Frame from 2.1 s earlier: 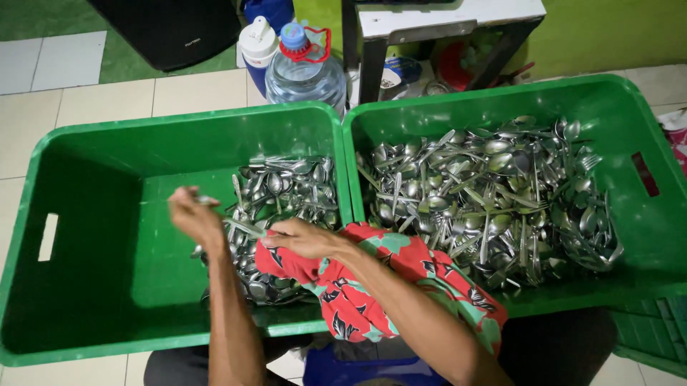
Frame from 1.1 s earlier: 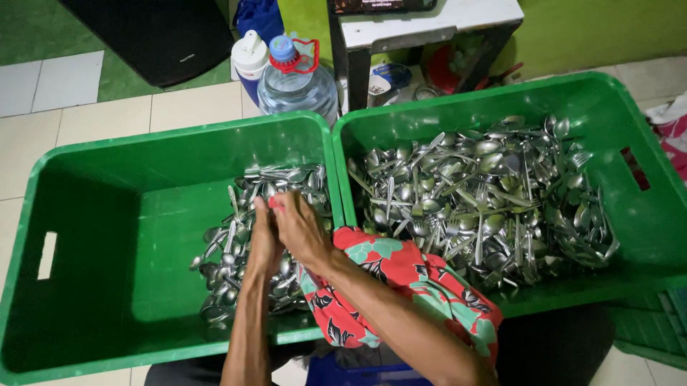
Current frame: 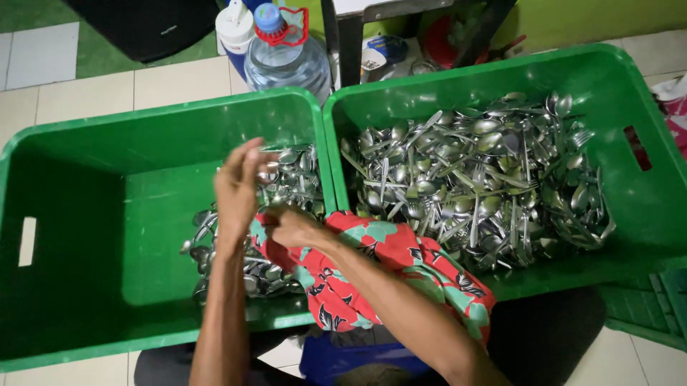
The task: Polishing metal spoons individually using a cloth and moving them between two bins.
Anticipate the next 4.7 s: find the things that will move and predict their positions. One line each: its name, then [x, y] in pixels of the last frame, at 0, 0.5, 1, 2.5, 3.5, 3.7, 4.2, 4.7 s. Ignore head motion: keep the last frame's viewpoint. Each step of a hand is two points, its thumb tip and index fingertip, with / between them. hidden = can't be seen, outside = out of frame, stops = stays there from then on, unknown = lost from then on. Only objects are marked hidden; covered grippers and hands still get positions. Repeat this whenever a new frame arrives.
red floral cloth: [376, 272] [388, 271] [399, 276] [377, 266] stops
metal spoon: [395, 207] [597, 220] stops
metal spoon: hidden hidden hidden [220, 167] [246, 192] [251, 192] [240, 195] [255, 194]
left hand: [256, 152]/[261, 141] [239, 176]/[243, 181] [254, 169]/[254, 168] [213, 168]/[213, 162] [233, 173]/[235, 179] [241, 173]/[242, 179] [215, 176]/[218, 181] [238, 171]/[245, 177]
right hand: [269, 240]/[269, 240] [288, 263]/[289, 263] [284, 269]/[285, 270] [276, 226]/[275, 235] [270, 185]/[277, 207] [261, 207]/[271, 211] [258, 219]/[269, 220] [245, 209]/[258, 207]

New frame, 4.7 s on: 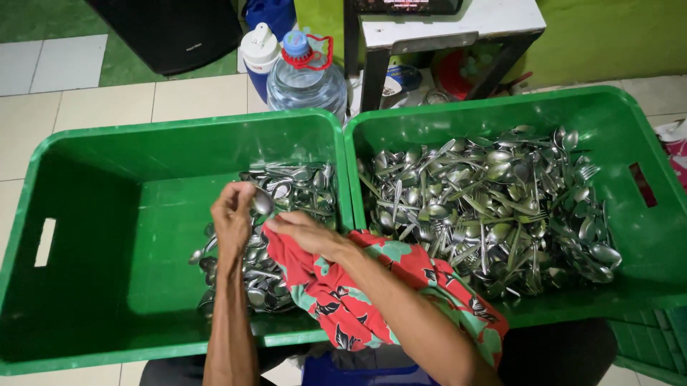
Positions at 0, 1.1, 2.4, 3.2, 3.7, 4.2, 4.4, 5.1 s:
metal spoon: [265, 208] [247, 213] [261, 183] [290, 213] [292, 214] [282, 209] [284, 208] [280, 198]
left hand: [251, 184]/[257, 190] [219, 185]/[222, 189] [288, 208]/[280, 215] [291, 225]/[297, 253] [290, 230]/[301, 252] [276, 224]/[290, 246] [272, 221]/[293, 240] [275, 225]/[288, 240]
right hand: [255, 222]/[266, 220] [268, 240]/[285, 251] [299, 196]/[300, 190] [296, 197]/[292, 181] [299, 196]/[299, 177] [287, 212]/[283, 194] [301, 194]/[295, 177] [283, 212]/[269, 196]

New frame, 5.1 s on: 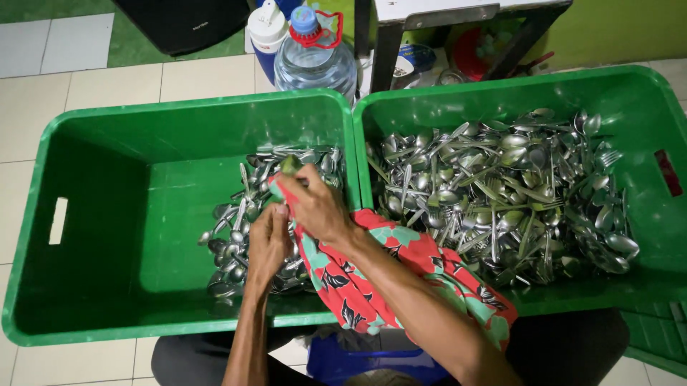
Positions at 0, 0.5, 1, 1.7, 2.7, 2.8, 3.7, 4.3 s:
red floral cloth: [392, 268] [392, 268] [393, 270] [387, 265] [382, 264] [382, 264] [387, 270] [404, 277]
metal spoon: [288, 182] [299, 201] [299, 193] [293, 193] [305, 182] [304, 182] [279, 185] [287, 171]
left hand: [283, 210]/[295, 224] [290, 226]/[288, 228] [279, 212]/[300, 223] [282, 209]/[289, 223] [294, 211]/[305, 218] [293, 209]/[305, 216] [266, 163]/[283, 155] [282, 158]/[309, 173]
right hand: [291, 197]/[277, 180] [313, 174]/[307, 160] [320, 168]/[320, 151] [306, 178]/[303, 160] [326, 145]/[312, 144] [314, 155]/[311, 150] [278, 212]/[281, 224] [289, 189]/[285, 165]

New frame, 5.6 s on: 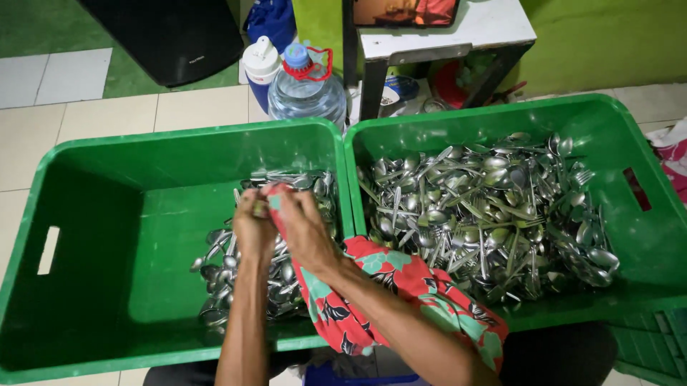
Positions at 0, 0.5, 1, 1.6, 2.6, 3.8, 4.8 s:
red floral cloth: [389, 292] [393, 294] [381, 292] [385, 292] [380, 285] [372, 289] [390, 298]
metal spoon: [263, 209] [248, 218] [259, 200] [276, 198] [281, 235] [255, 217] [241, 193]
left hand: [250, 195]/[253, 194] [206, 198]/[223, 200] [253, 191]/[266, 185] [279, 217]/[291, 212] [259, 257]/[274, 262] [252, 237]/[260, 235] [242, 216]/[237, 211]
right hand: [277, 215]/[271, 191] [271, 256]/[262, 230] [279, 234]/[279, 238] [282, 213]/[274, 206] [327, 181]/[318, 175] [284, 207]/[295, 214] [272, 247]/[264, 242]

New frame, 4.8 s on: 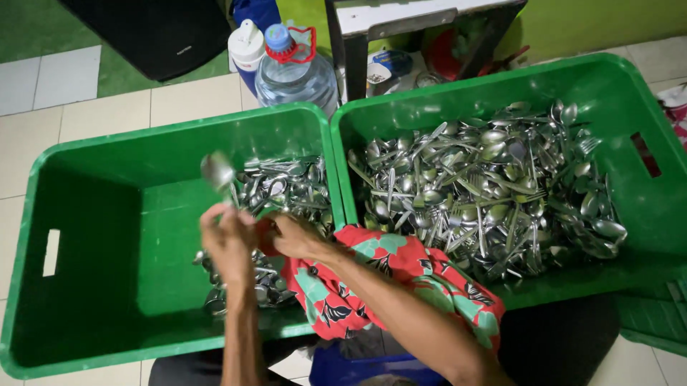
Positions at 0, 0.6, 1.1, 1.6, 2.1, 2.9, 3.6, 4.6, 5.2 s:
metal spoon: hidden hidden hidden hidden [226, 174] [247, 198] [247, 198] [265, 183] [276, 187]
left hand: [228, 209]/[223, 204] [253, 196]/[257, 180] [276, 181]/[274, 181] [268, 185]/[270, 178] [219, 174]/[221, 170] [244, 190]/[247, 193] [225, 191]/[228, 193] [273, 200]/[281, 204] [272, 211]/[277, 209]
right hand: [264, 237]/[256, 232] [284, 280]/[290, 278] [283, 283]/[286, 282] [285, 278]/[286, 280] [265, 248]/[264, 228] [272, 213]/[261, 201] [280, 220]/[274, 206] [280, 205]/[291, 196] [282, 206]/[271, 195]

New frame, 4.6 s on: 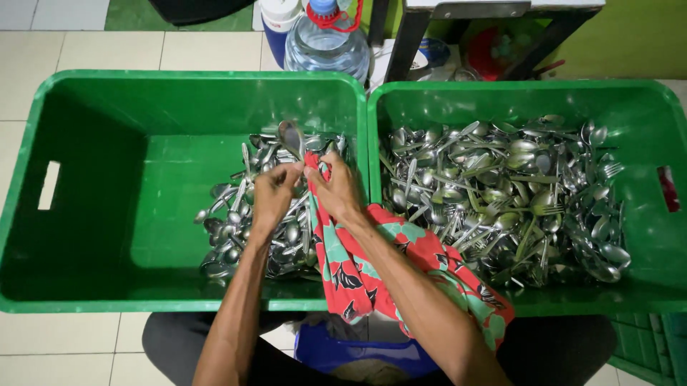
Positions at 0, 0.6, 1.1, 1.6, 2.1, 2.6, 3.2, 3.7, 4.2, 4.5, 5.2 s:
metal spoon: [294, 148] [305, 155] [308, 156] [298, 158] [299, 171] [265, 167] [318, 150] [323, 134] [315, 158] [290, 168] [273, 171]
left hand: [301, 167]/[307, 173] [297, 178]/[302, 178] [300, 174]/[304, 181] [288, 165]/[295, 171] [299, 181]/[299, 186] [249, 175]/[253, 188] [337, 207]/[324, 186] [325, 194]/[307, 188] [303, 173]/[302, 163] [280, 164]/[288, 166] [250, 161]/[267, 162]
right hand: [307, 173]/[317, 167] [307, 175]/[299, 162] [319, 169]/[322, 155] [315, 161]/[308, 141] [303, 175]/[296, 159] [332, 151]/[329, 139] [314, 160]/[321, 162] [315, 158]/[328, 178] [317, 156]/[319, 171] [300, 173]/[294, 150] [288, 184]/[292, 168]

